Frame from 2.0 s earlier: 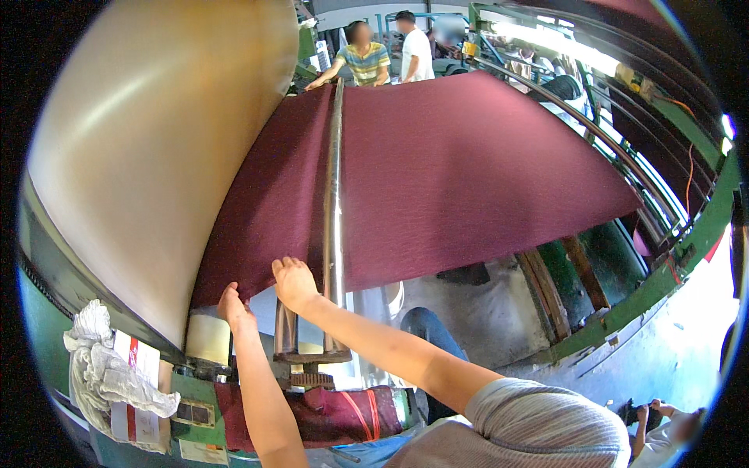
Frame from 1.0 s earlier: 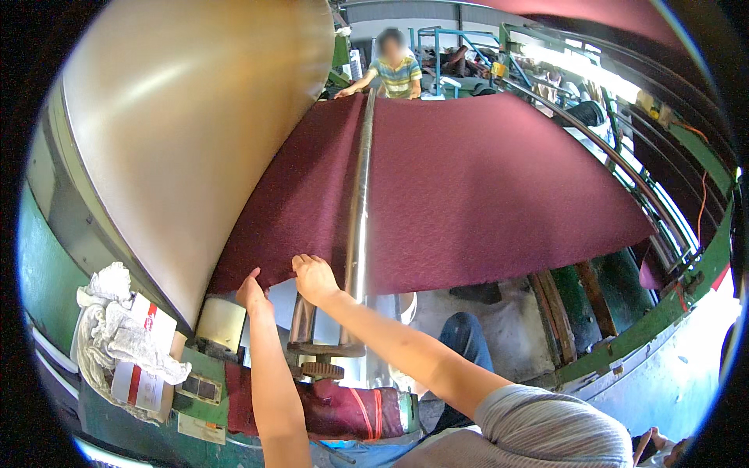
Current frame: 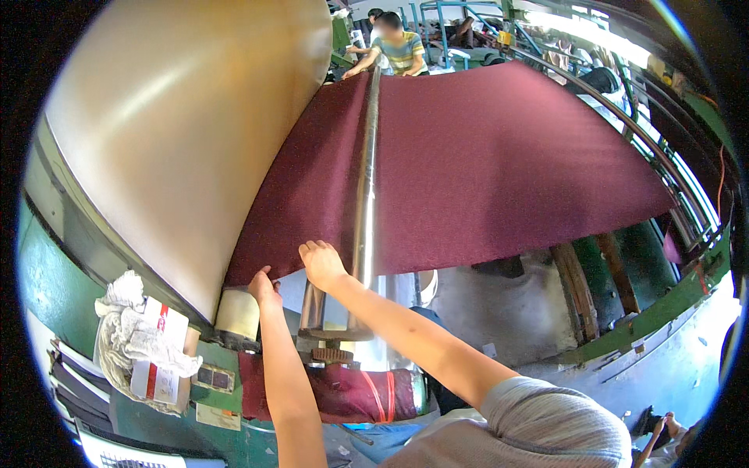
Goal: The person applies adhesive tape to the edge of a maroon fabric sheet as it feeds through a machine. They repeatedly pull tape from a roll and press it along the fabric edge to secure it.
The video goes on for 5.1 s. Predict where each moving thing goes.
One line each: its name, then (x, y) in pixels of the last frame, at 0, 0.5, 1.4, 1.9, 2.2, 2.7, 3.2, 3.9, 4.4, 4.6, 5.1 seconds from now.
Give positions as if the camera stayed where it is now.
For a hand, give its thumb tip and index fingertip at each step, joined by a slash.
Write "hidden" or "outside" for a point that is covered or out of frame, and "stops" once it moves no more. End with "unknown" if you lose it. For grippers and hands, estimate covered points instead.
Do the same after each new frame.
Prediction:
maroon fabric sheet: (435, 170) (439, 168) (439, 167) (434, 171) (431, 174) (411, 182) (431, 165) (444, 170) (449, 167) (450, 164) (447, 170)
left hand: (265, 271)/(268, 265) (274, 265)/(276, 264) (276, 267)/(280, 265) (290, 265)/(294, 262) (276, 267)/(279, 264) (297, 259)/(305, 256) (284, 263)/(288, 259) (273, 263)/(275, 261) (280, 263)/(283, 255) (270, 263)/(269, 255) (291, 260)/(299, 254)
right hand: (310, 261)/(308, 255) (324, 253)/(324, 242) (322, 256)/(320, 247) (310, 266)/(307, 259) (319, 258)/(315, 252) (315, 266)/(311, 259) (317, 260)/(313, 257) (318, 262)/(315, 256) (314, 254)/(314, 244) (316, 253)/(317, 246) (304, 263)/(304, 258)

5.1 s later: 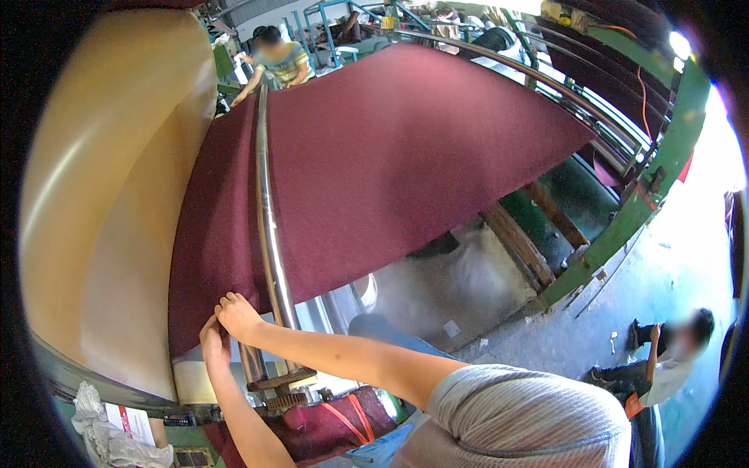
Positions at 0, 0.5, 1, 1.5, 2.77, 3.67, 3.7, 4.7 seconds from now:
maroon fabric sheet: (337, 175) (333, 179) (325, 175) (325, 181) (308, 187) (320, 193) stops
left hand: (216, 318)/(221, 309) (204, 328)/(204, 321) (211, 328)/(213, 323) (215, 323)/(217, 317) (200, 320)/(195, 313) (201, 320)/(202, 314) (200, 321)/(202, 315) (189, 341)/(192, 335)
right hand: (227, 319)/(225, 314) (238, 307)/(234, 302) (238, 304)/(233, 300) (237, 314)/(236, 315) (241, 304)/(233, 289) (242, 294)/(234, 286) (245, 291)/(239, 284) (235, 322)/(233, 317)

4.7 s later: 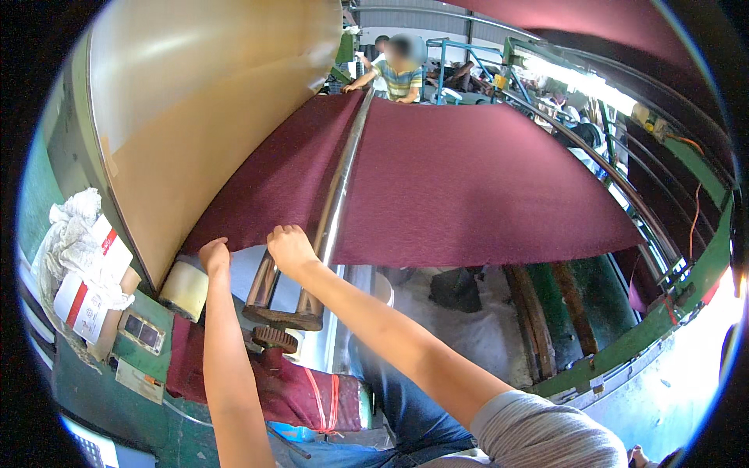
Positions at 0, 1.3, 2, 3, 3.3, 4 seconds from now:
maroon fabric sheet: (410, 185) (414, 185) (409, 190) (403, 195) (400, 194) (389, 193)
left hand: (219, 245)/(225, 242) (253, 240)/(251, 241) (247, 238)/(248, 239) (251, 253)/(255, 252) (244, 243)/(247, 245) (247, 256)/(247, 254)
right hand: (278, 248)/(279, 243) (273, 243)/(270, 242) (281, 243)/(277, 243) (292, 229)/(287, 223) (284, 242)/(278, 240) (276, 249)/(274, 246)

